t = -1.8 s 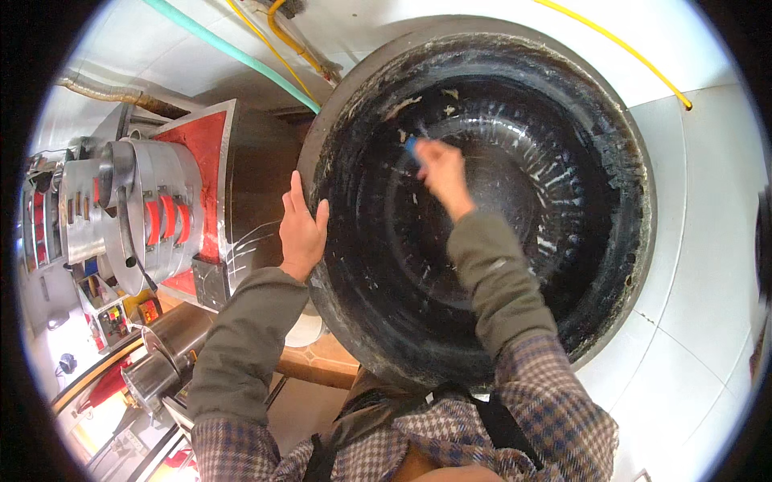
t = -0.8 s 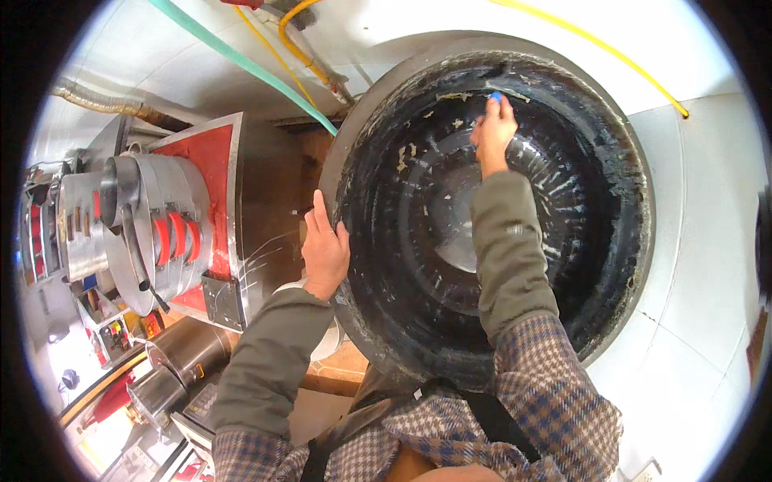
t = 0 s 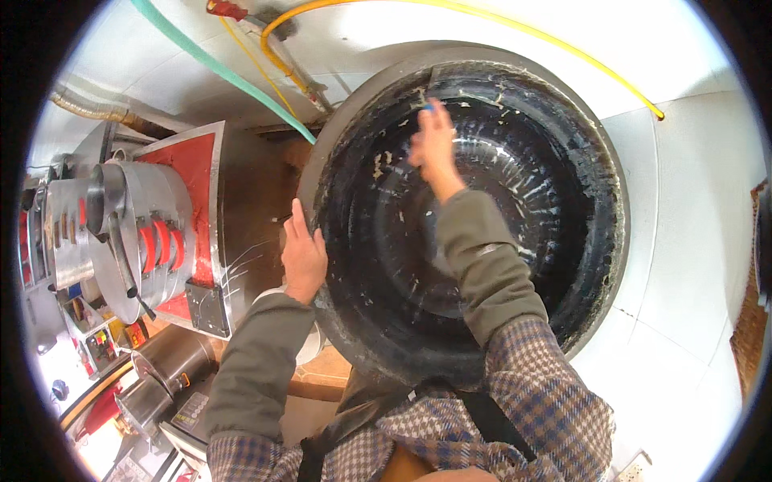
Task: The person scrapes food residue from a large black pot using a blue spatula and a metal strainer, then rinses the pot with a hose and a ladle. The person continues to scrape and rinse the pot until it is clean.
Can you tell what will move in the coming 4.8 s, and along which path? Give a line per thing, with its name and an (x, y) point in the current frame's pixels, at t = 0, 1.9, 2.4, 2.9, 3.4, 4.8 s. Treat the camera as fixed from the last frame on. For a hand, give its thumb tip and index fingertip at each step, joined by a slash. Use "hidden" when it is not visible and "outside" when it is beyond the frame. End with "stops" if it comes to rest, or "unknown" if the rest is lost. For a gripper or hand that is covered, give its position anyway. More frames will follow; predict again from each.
blue-handled metal spatula: (429, 105) (352, 226) (355, 241) (370, 300) (403, 359) (408, 124)
right hand: (451, 108)/(448, 103) (382, 245)/(372, 226) (389, 254)/(381, 247) (402, 332)/(382, 322) (408, 361)/(391, 349) (395, 159)/(395, 141)

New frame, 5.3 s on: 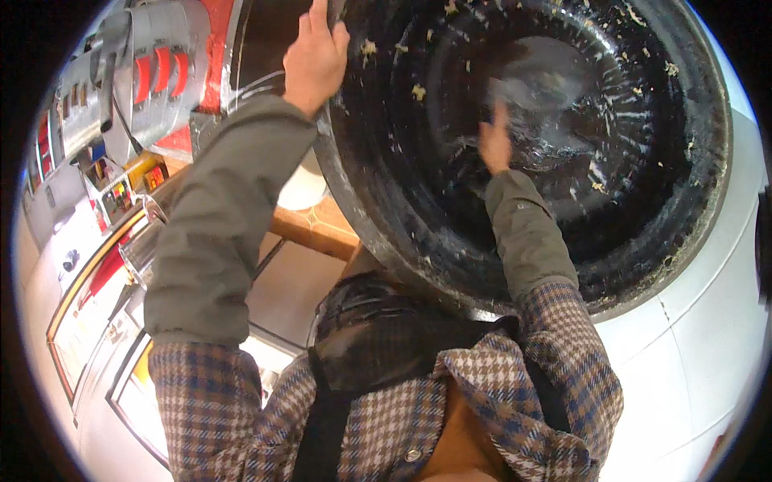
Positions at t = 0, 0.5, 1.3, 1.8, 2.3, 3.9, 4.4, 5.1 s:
blue-handled metal spatula: (499, 108) (467, 254) (487, 235) (459, 261) (461, 280) (570, 154) (495, 281) (567, 290)
left hand: (344, 26)/outside (336, 20)/outside (340, 18)/outside (339, 17)/outside (341, 15)/outside (565, 182)/(561, 169) (478, 258)/(506, 278) (548, 272)/(570, 281)
right hand: (487, 130)/(505, 110) (495, 271)/(479, 259) (512, 246)/(495, 236) (497, 281)/(472, 267) (493, 297)/(470, 281) (571, 177)/(571, 161) (634, 284)/(640, 282) (633, 287)/(634, 274)

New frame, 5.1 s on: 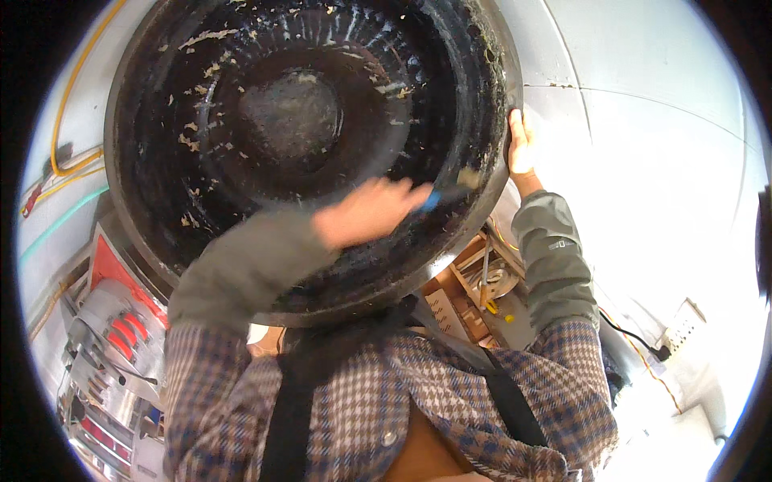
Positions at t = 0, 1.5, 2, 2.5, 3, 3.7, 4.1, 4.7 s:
blue-handled metal spatula: (435, 199) (408, 211) (445, 60) (461, 128) (467, 124) outside (445, 10) outside
left hand: (400, 209)/(427, 191) (391, 191)/(413, 178) (427, 85)/(434, 61) (421, 156)/(432, 133) (444, 139)/(454, 112) (408, 15)/outside (434, 31)/outside outside

